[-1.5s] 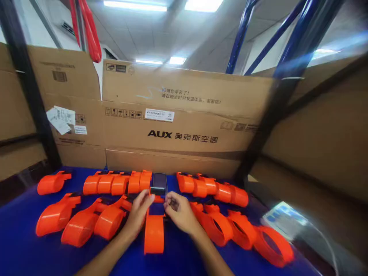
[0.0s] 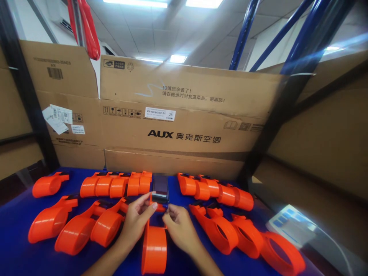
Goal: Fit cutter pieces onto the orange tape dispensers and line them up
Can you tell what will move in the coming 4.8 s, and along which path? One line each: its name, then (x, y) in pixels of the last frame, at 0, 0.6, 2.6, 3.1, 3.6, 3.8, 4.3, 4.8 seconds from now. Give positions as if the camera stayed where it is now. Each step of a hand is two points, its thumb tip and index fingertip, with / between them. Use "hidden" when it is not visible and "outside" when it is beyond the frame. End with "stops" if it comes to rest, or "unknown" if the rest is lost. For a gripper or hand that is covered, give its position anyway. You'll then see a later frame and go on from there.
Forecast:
orange tape dispenser: (154, 244) (153, 242) hidden (135, 246) (158, 249) (157, 252) (161, 249) (154, 249)
black cutter cover: (159, 197) (158, 196) hidden (148, 193) (160, 200) (158, 204) stops
right hand: (166, 216)/(166, 221) (166, 213)/(168, 221) (148, 256)/(146, 251) (156, 245)/(152, 245) (168, 210)/(167, 196) (168, 213)/(165, 201) stops

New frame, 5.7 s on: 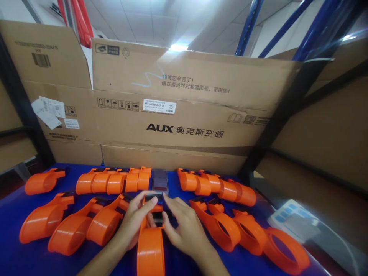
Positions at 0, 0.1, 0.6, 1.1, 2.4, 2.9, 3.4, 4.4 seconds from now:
orange tape dispenser: (151, 245) (152, 246) (153, 247) (152, 250) (142, 247) (144, 248) (149, 249) hidden
black cutter cover: (154, 199) (154, 199) (154, 200) (155, 201) (152, 198) (154, 200) (158, 202) (163, 202)
blue plastic end clip: hidden hidden hidden (164, 204) (170, 199) (172, 203) hidden hidden
right hand: (166, 213)/(160, 193) (167, 214)/(160, 193) (168, 214)/(161, 195) (165, 211)/(162, 199) (172, 199)/(168, 197) (171, 200)/(169, 201) (163, 207)/(158, 196) (163, 201)/(161, 199)

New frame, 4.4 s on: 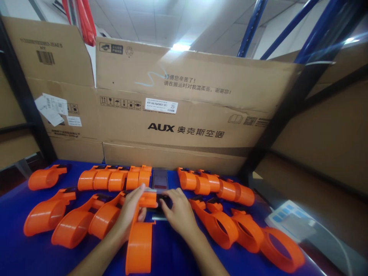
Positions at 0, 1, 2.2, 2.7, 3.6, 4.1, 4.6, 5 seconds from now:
orange tape dispenser: hidden (154, 244) hidden hidden (175, 180) (173, 182) (177, 183) (177, 183)
small metal blade: hidden (160, 195) (160, 206) (152, 217) hidden hidden hidden hidden
right hand: (163, 199)/(161, 197) (163, 195)/(162, 199) (166, 203)/(165, 207) (157, 216)/(154, 218) (173, 183)/(184, 170) (170, 183)/(177, 173) (190, 185)/(185, 167) (188, 185)/(183, 170)

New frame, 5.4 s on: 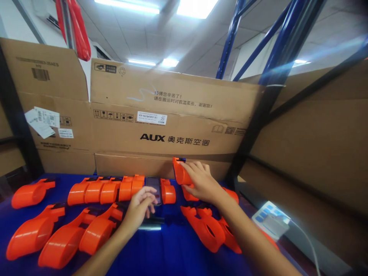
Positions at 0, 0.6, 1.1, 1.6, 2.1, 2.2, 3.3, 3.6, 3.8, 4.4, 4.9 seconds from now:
orange tape dispenser: (183, 172) (150, 213) (153, 226) (154, 227) (155, 227) (155, 227) (142, 223) (139, 222) (140, 223) (150, 232) (152, 239)
black cutter cover: (182, 160) (151, 180) (156, 188) (156, 189) (156, 189) (156, 189) (146, 183) (144, 181) (146, 184) (153, 192) (153, 196)
left hand: (155, 194)/(155, 190) (149, 187)/(150, 184) (152, 194)/(153, 191) (152, 195)/(150, 185) stops
right hand: (185, 183)/(179, 164) (167, 193)/(163, 179) (162, 200)/(164, 204) (162, 204)/(163, 206) (162, 201)/(162, 207) (162, 201)/(161, 206) (163, 219)/(158, 216) (158, 221)/(156, 223) (160, 218)/(157, 224) (160, 204)/(160, 190) (162, 205)/(157, 193)

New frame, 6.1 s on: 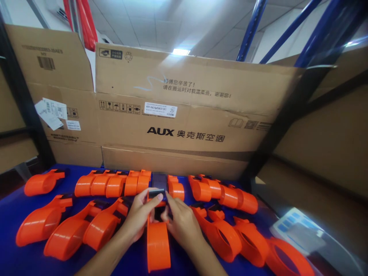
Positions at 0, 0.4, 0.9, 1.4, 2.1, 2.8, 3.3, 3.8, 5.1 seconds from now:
orange tape dispenser: (158, 241) (157, 245) (148, 244) (153, 243) (153, 245) (142, 236) (145, 239) (154, 250) (136, 227)
black cutter cover: (157, 195) (158, 198) (158, 196) (157, 196) (159, 198) (170, 195) (165, 213) hidden hidden
small metal blade: hidden (159, 193) (157, 191) (156, 190) (157, 192) (152, 187) (153, 188) (164, 197) (161, 213)
blue plastic end clip: hidden (166, 202) (177, 199) hidden hidden hidden hidden hidden hidden
left hand: (163, 194)/(162, 193) (162, 195)/(163, 193) (159, 192)/(161, 193) (159, 193)/(159, 190) (161, 196)/(161, 194) (145, 180)/(154, 194) (147, 183)/(155, 195) (159, 192)/(160, 194) (137, 176)/(140, 189)
right hand: (170, 208)/(163, 191) (169, 206)/(165, 198) (177, 199)/(171, 199) (179, 205)/(174, 205) (181, 203)/(177, 205) (176, 199)/(172, 196) (169, 213)/(165, 209) (165, 198)/(163, 198) (170, 207)/(169, 210)

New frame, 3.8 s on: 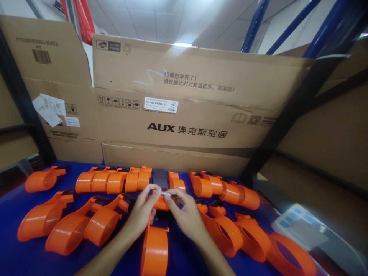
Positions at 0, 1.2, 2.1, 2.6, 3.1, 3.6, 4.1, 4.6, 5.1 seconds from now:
orange tape dispenser: (155, 245) (136, 222) (139, 226) (140, 227) (156, 204) (195, 179) (191, 186) stops
small metal blade: (164, 193) (162, 209) (159, 222) (160, 223) hidden hidden hidden hidden hidden
left hand: (159, 189)/(161, 191) (137, 173)/(140, 185) (143, 174)/(145, 189) (143, 175)/(147, 188) (134, 174)/(138, 178) (143, 179)/(149, 178) (145, 180)/(151, 180) (154, 186)/(156, 190) (159, 190)/(161, 196)
right hand: (166, 194)/(163, 195) (171, 203)/(170, 206) (167, 218)/(164, 220) (168, 216)/(161, 219) (158, 223)/(161, 188) (194, 179)/(204, 170) (193, 177)/(199, 173) (216, 221)/(217, 211) (221, 218)/(223, 214)

